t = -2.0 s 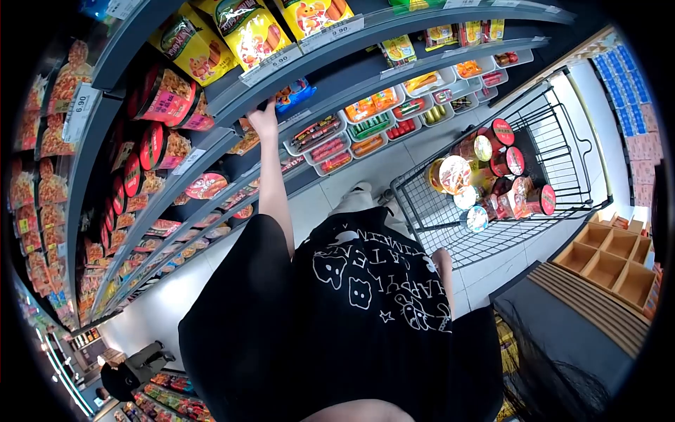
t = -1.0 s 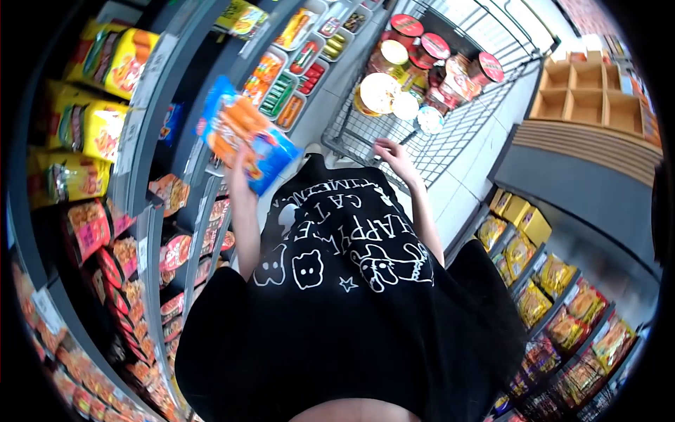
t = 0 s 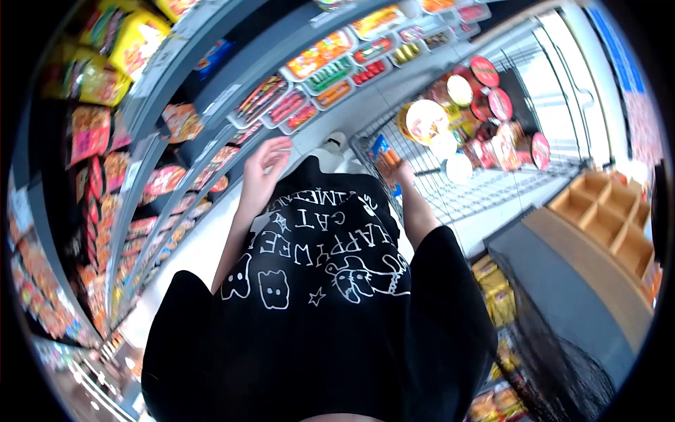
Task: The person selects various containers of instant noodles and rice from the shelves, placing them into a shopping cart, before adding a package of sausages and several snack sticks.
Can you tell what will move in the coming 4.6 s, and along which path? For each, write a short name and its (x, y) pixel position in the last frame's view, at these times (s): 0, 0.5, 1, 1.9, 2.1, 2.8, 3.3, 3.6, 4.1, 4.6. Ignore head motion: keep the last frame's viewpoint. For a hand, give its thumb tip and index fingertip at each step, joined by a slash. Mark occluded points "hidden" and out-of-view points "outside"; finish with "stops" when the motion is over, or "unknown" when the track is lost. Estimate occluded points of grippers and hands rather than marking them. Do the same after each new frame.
blue package of sausages: (387, 162) (391, 150) stops
black and yellow snack stick: hidden hidden hidden hidden (272, 97) (355, 142) (369, 138) (391, 164) hidden hidden
red-orange snack stick: hidden hidden hidden hidden (259, 95) (312, 134) (308, 117) (305, 123) (332, 136) (395, 154)
left hand: (286, 156)/(287, 139) (272, 137)/(271, 124) (257, 93)/(253, 84) (263, 102)/(257, 91) (282, 102)/(279, 93) (327, 140)/(339, 139) (328, 115)/(334, 118) (324, 106)/(333, 118) (330, 146)/(338, 137) (335, 139)/(334, 125)
right hand: (391, 168)/(397, 163) (382, 168)/(391, 154) (395, 192)/(400, 184) (394, 191)/(399, 185) (396, 179)/(402, 172) (388, 139)/(388, 137) (399, 153)/(395, 149) (404, 169)/(401, 171) (394, 158)/(407, 154) (407, 165)/(407, 164)

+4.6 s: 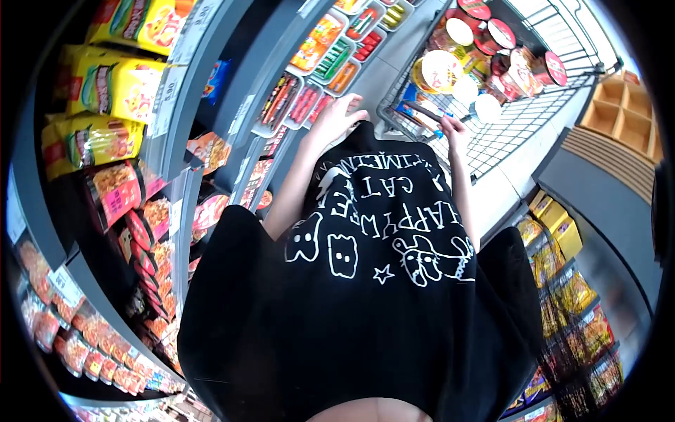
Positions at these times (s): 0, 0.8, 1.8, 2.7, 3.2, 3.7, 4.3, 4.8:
black and yellow snack stick: hidden (273, 113) (380, 124) hidden hidden hidden hidden hidden
dark snack stick with yellow label: hidden hidden hidden hidden (272, 103) (319, 97) (421, 122) (407, 123)
left hand: (366, 114)/(359, 101) (282, 114)/(277, 112) (377, 128)/(379, 120) (294, 113)/(284, 104) (296, 108)/(276, 100) (325, 99)/(320, 99) (366, 111)/(362, 97) (341, 171)/(338, 163)
right hand: (441, 119)/(440, 117) (432, 142)/(446, 135) (409, 116)/(398, 121) (429, 134)/(440, 132) (435, 138)/(445, 135) (436, 125)/(440, 120) (444, 121)/(441, 128) (422, 136)/(425, 136)

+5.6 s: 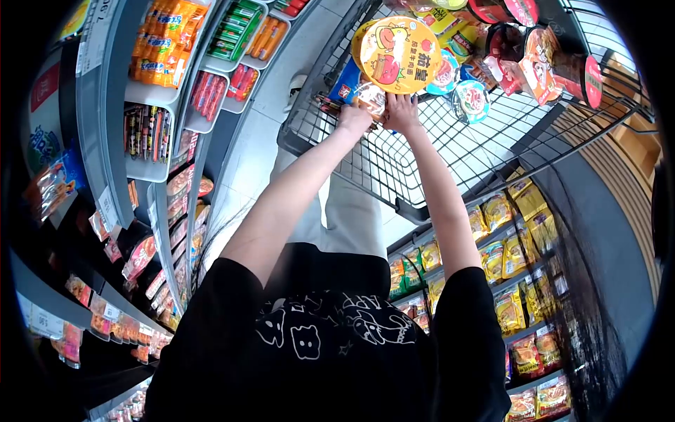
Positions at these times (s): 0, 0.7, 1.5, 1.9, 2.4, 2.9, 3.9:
blue package of sausages: (366, 96) (408, 113) (404, 111) (406, 120) (418, 123) stops
red-orange snack stick: hidden (342, 103) hidden hidden (345, 83) (344, 90) hidden
left hand: (363, 120)/(362, 118) (356, 109)/(359, 105) (346, 110)/(347, 110) (345, 109)/(345, 107) (345, 96)/(335, 83) (339, 91)/(330, 79) (335, 95)/(334, 67)
right hand: (385, 121)/(387, 89) (411, 143)/(426, 117) (406, 131)/(420, 98) (391, 135)/(428, 112) (402, 126)/(444, 132) (382, 105)/(405, 94) (335, 106)/(348, 80)

